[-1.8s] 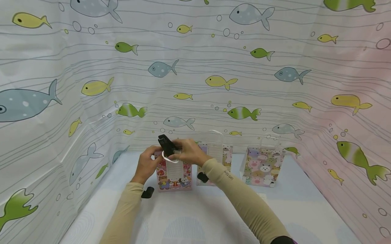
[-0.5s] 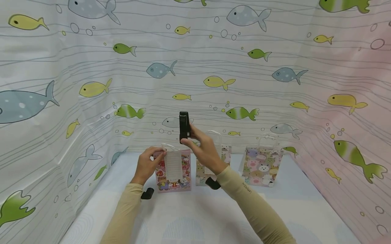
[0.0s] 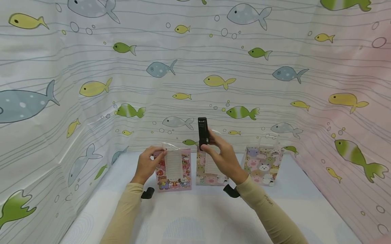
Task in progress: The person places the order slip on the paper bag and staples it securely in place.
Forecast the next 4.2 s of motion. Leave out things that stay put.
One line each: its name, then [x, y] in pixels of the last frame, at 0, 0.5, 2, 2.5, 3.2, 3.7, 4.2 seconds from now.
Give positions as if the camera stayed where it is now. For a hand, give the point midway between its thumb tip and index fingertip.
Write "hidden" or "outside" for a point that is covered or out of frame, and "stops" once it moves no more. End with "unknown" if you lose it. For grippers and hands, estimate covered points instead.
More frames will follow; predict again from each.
black stapler: [203, 132] [224, 140] [286, 171] [294, 188] [296, 200] [296, 200] [293, 194]
right hand: [201, 138] [223, 146] [286, 175] [293, 190] [296, 199] stops

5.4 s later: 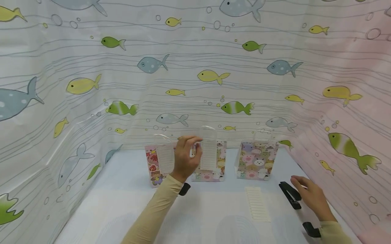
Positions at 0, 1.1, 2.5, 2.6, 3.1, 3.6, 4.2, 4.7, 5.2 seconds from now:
white order slip: [258, 204] [258, 204] [258, 204] [258, 205] [257, 200] [251, 177] [253, 167] [253, 165] [255, 164]
pastel animal-print paper bag: [257, 161] [257, 161] [257, 161] [259, 163] [258, 165] [258, 168] stops
left hand: [196, 142] [242, 142] [247, 146] [248, 146] [246, 146] [245, 147] [249, 149] stops
right hand: [290, 179] [265, 176] [253, 193] [254, 193] [258, 186] [260, 173] [265, 160] [265, 157] [265, 154]

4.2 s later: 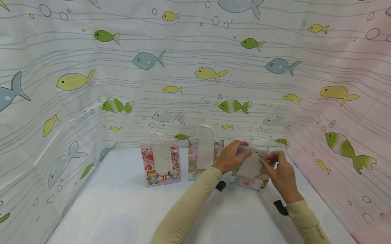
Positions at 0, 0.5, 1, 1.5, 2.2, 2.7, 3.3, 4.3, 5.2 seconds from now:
right hand: [263, 160] [263, 156] [262, 153] [263, 152] [260, 152] [259, 153] [259, 153] [273, 156] [291, 189]

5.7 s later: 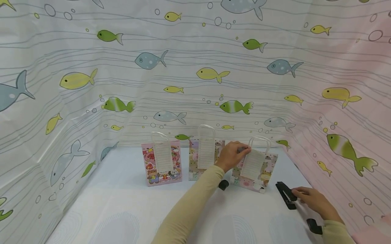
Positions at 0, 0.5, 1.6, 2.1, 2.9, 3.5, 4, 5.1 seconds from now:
black stapler: [287, 195] [284, 196] [280, 194] [284, 182] [285, 153] [278, 142] [269, 134] [258, 138]
right hand: [290, 193] [286, 194] [278, 198] [284, 185] [283, 159] [278, 147] [266, 140] [256, 144]

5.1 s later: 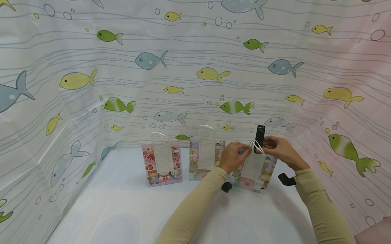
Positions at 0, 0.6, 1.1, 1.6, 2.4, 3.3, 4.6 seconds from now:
right hand: [257, 145] [253, 148] [254, 149] [253, 149] [251, 148] stops

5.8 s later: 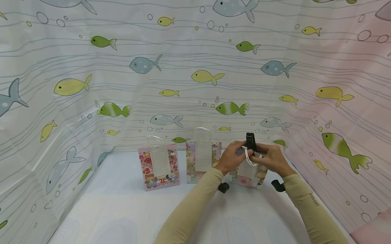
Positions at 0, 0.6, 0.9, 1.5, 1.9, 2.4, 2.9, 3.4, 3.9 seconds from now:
black stapler: [251, 144] [250, 143] [250, 143] [250, 143] [252, 141] [260, 133] [275, 134] [281, 145] [278, 166]
right hand: [247, 151] [246, 151] [245, 151] [246, 150] [247, 148] [257, 138] [272, 138] [281, 148] [280, 167]

